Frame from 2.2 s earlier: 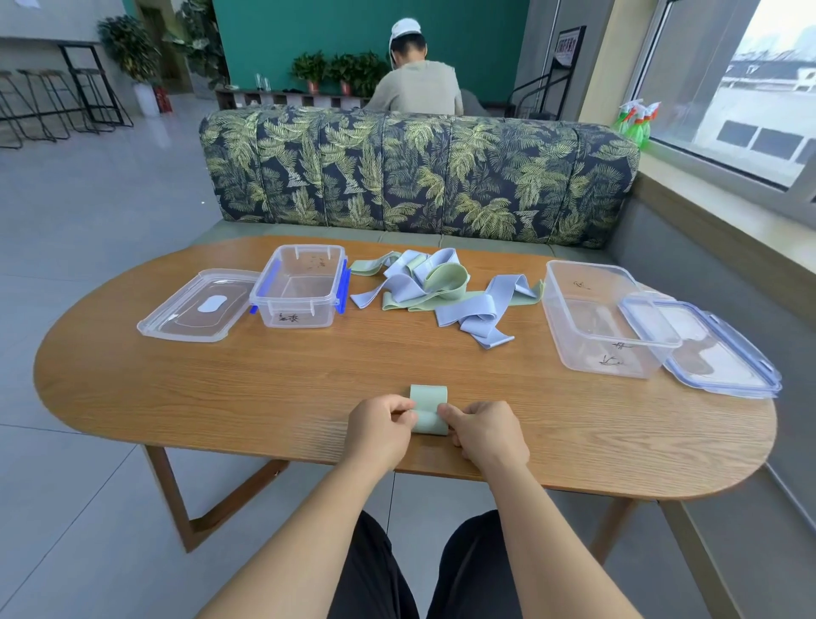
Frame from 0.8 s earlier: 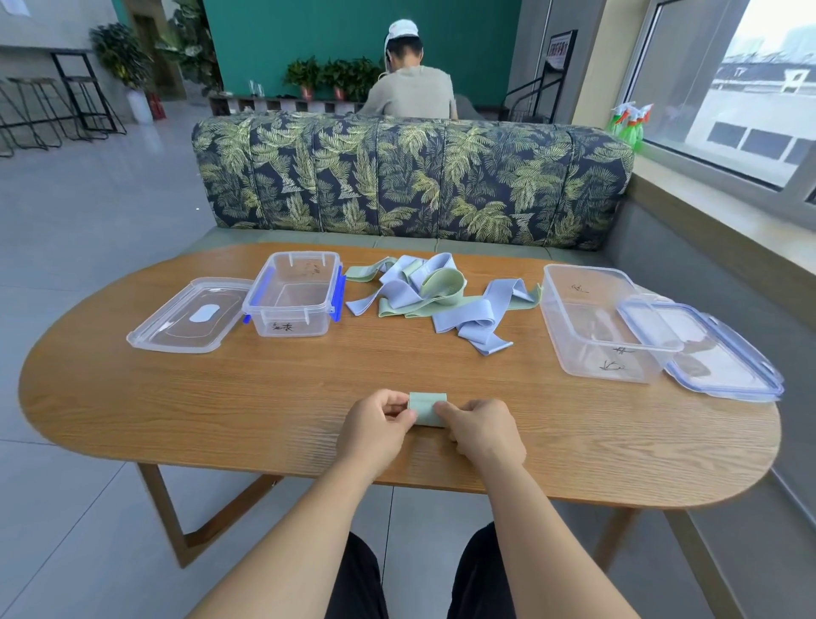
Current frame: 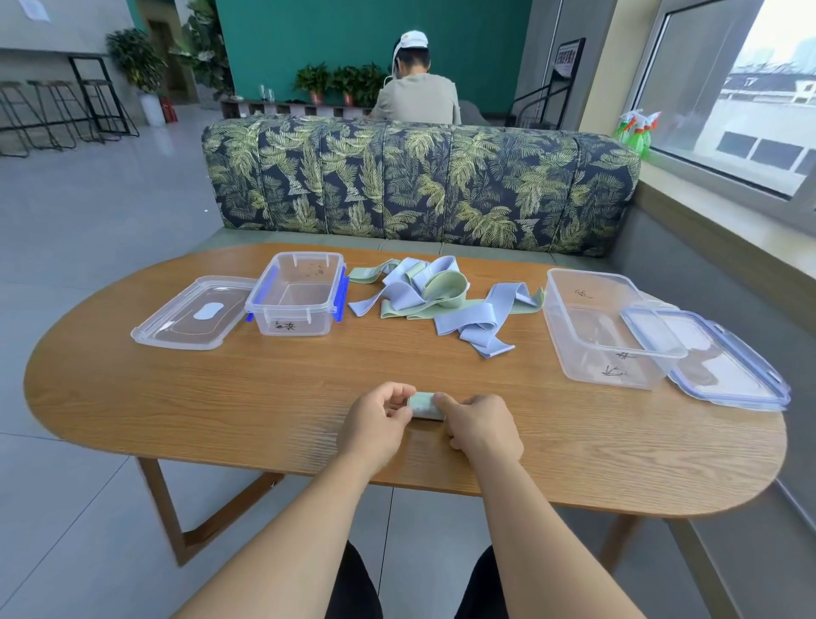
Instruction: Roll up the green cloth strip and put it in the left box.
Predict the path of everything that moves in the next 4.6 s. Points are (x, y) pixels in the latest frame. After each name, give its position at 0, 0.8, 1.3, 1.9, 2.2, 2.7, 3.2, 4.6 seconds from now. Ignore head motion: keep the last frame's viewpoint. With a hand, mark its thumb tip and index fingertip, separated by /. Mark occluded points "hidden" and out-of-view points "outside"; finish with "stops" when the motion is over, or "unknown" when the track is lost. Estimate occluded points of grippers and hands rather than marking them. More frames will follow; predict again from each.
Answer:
green cloth strip: (425, 406) (423, 396) (418, 383) (331, 321) (280, 275) (282, 314) (270, 320) (269, 318)
left hand: (409, 409)/(419, 397) (431, 402)/(435, 388) (420, 391)/(421, 376) (333, 332)/(339, 318) (271, 278)/(270, 261) (248, 305)/(253, 288) (257, 304)/(258, 289) (257, 309)/(265, 296)
right hand: (440, 391)/(449, 421) (443, 380)/(456, 392) (432, 371)/(440, 370) (341, 319)/(337, 312) (294, 267)/(295, 274) (279, 302)/(283, 295) (267, 306)/(277, 298) (263, 304)/(280, 304)

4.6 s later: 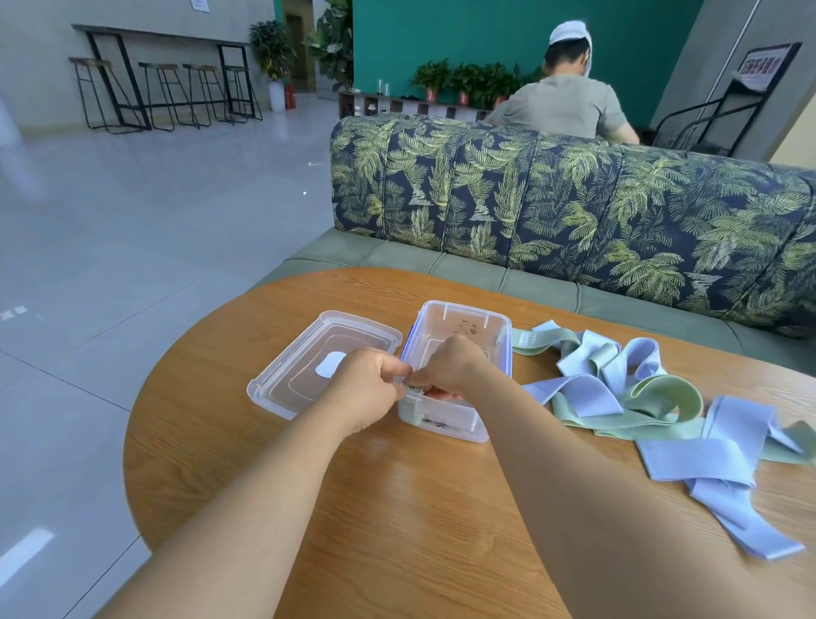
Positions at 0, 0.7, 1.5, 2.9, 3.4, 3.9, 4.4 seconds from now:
left hand: (401, 387)/(410, 367) (399, 378)/(413, 385) (400, 376)/(415, 383) (394, 375)/(411, 377) (398, 374)/(411, 379) (397, 372)/(409, 386) (395, 374)/(406, 390)
right hand: (406, 378)/(432, 387) (420, 387)/(433, 393) (440, 375)/(437, 384) (422, 392)/(430, 390) (419, 386)/(426, 388) stops

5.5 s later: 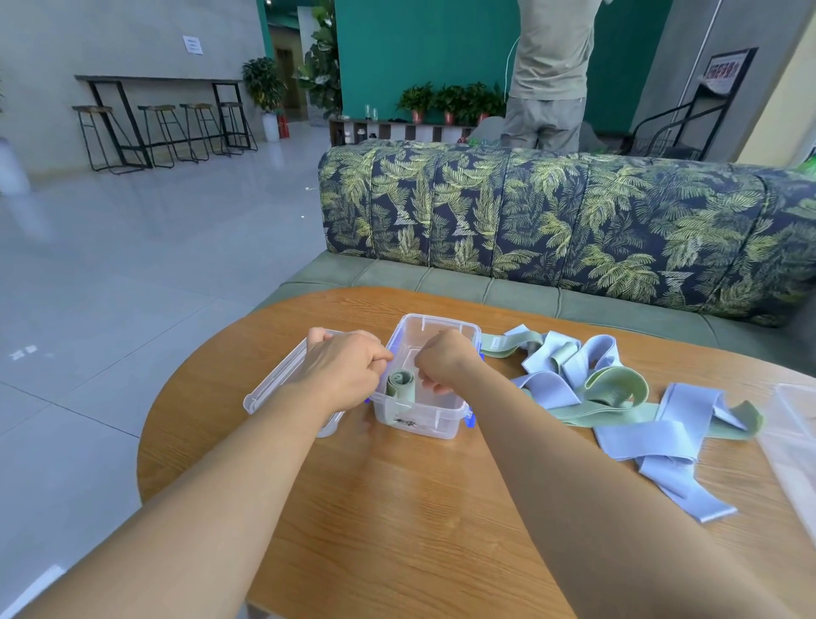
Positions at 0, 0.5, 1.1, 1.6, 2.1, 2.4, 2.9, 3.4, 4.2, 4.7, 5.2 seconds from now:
green cloth strip: (615, 389) (615, 389) (615, 389) (611, 385) (664, 369) (693, 405) (642, 514) (579, 578) (574, 546) (599, 577) (600, 578)
left hand: (378, 350)/(395, 359) (387, 360)/(402, 380) (550, 516)/(523, 441) (560, 531)/(519, 437) (567, 527)/(522, 446) (611, 491)/(557, 417) (642, 460)/(646, 444) (564, 475)/(565, 487) (541, 542)/(539, 512) outside outside
right hand: (430, 362)/(419, 373) (491, 377)/(482, 379) (622, 472)/(615, 476) (627, 391)/(619, 380) (693, 326)/(686, 328) (723, 332)/(700, 343) (657, 443)/(635, 440) (597, 492)/(604, 499) (608, 528)/(593, 525) outside outside

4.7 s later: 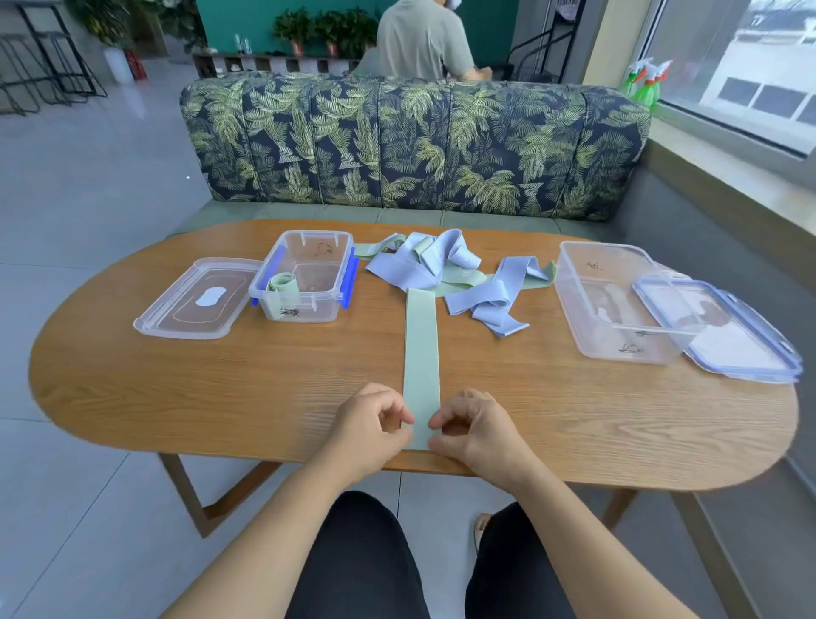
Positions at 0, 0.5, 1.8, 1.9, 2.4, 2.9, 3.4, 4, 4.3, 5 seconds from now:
left hand: (408, 432)/(412, 426) (426, 439)/(419, 443) (429, 435)/(425, 435) (429, 434)/(425, 435) (432, 431)/(429, 440) (428, 426)/(425, 432) (431, 428)/(420, 443) (430, 430)/(429, 428) (430, 429)/(429, 424) (425, 419)/(425, 422)
right hand: (429, 443)/(431, 431) (431, 441)/(428, 442) (436, 439)/(454, 438) (446, 434)/(447, 430) (440, 440)/(437, 440) (444, 438)/(442, 447) (441, 441)/(454, 435) (451, 431)/(448, 428) (439, 435)/(437, 426) (438, 424)/(428, 419)

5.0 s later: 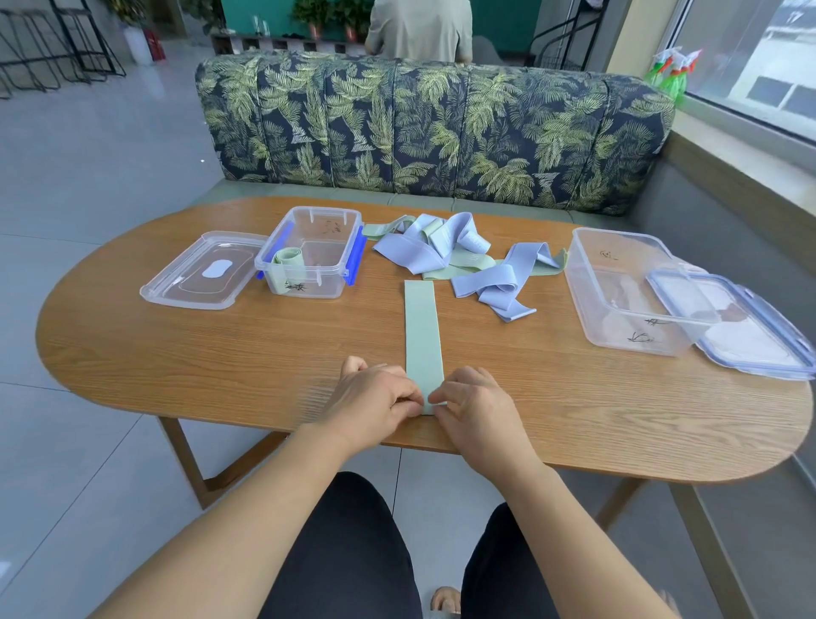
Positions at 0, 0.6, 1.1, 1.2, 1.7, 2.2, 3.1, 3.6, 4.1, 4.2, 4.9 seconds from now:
left hand: (425, 396)/(425, 400) (421, 396)/(426, 390) (418, 400)/(425, 395) (420, 400)/(425, 394) (417, 405)/(420, 389) (418, 396)/(423, 388) (421, 388)/(427, 380) (420, 403)/(427, 396) (413, 404)/(422, 389) (414, 399)/(422, 387) (416, 389)/(412, 391)
right hand: (438, 402)/(428, 397) (437, 394)/(425, 391) (443, 396)/(429, 391) (443, 398)/(428, 392) (443, 395)/(434, 387) (446, 399)/(438, 390) (446, 398)/(442, 383) (446, 408)/(444, 402) (449, 394)/(441, 399) (449, 392)/(443, 399) (444, 392)/(454, 409)

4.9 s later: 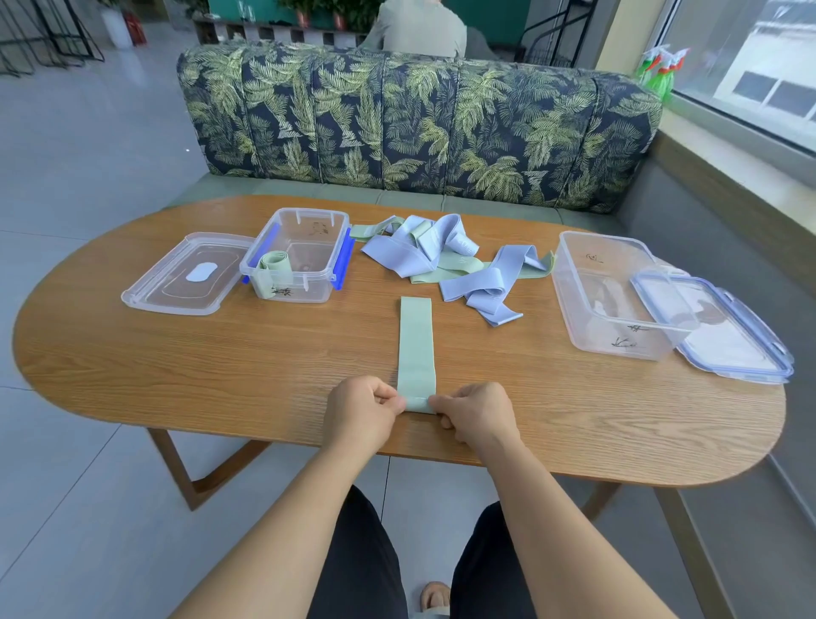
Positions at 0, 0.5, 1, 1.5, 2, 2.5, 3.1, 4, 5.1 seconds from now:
green cloth strip: (417, 356) (416, 353) (417, 350) (416, 346) (416, 341) (416, 371) (418, 377) (419, 368) (420, 360)
left hand: (403, 396)/(400, 398) (400, 380)/(396, 400) (402, 380)/(402, 380) (408, 374)/(401, 378) (403, 364)/(399, 377) (400, 395)/(398, 414) (403, 393)/(396, 411) (407, 390)/(401, 392) (401, 374)/(404, 383)
right hand: (431, 399)/(441, 416) (431, 390)/(443, 412) (426, 378)/(441, 399) (429, 379)/(439, 397) (432, 360)/(446, 389) (436, 392)/(445, 423) (435, 405)/(443, 427) (432, 383)/(438, 406) (436, 373)/(439, 393)

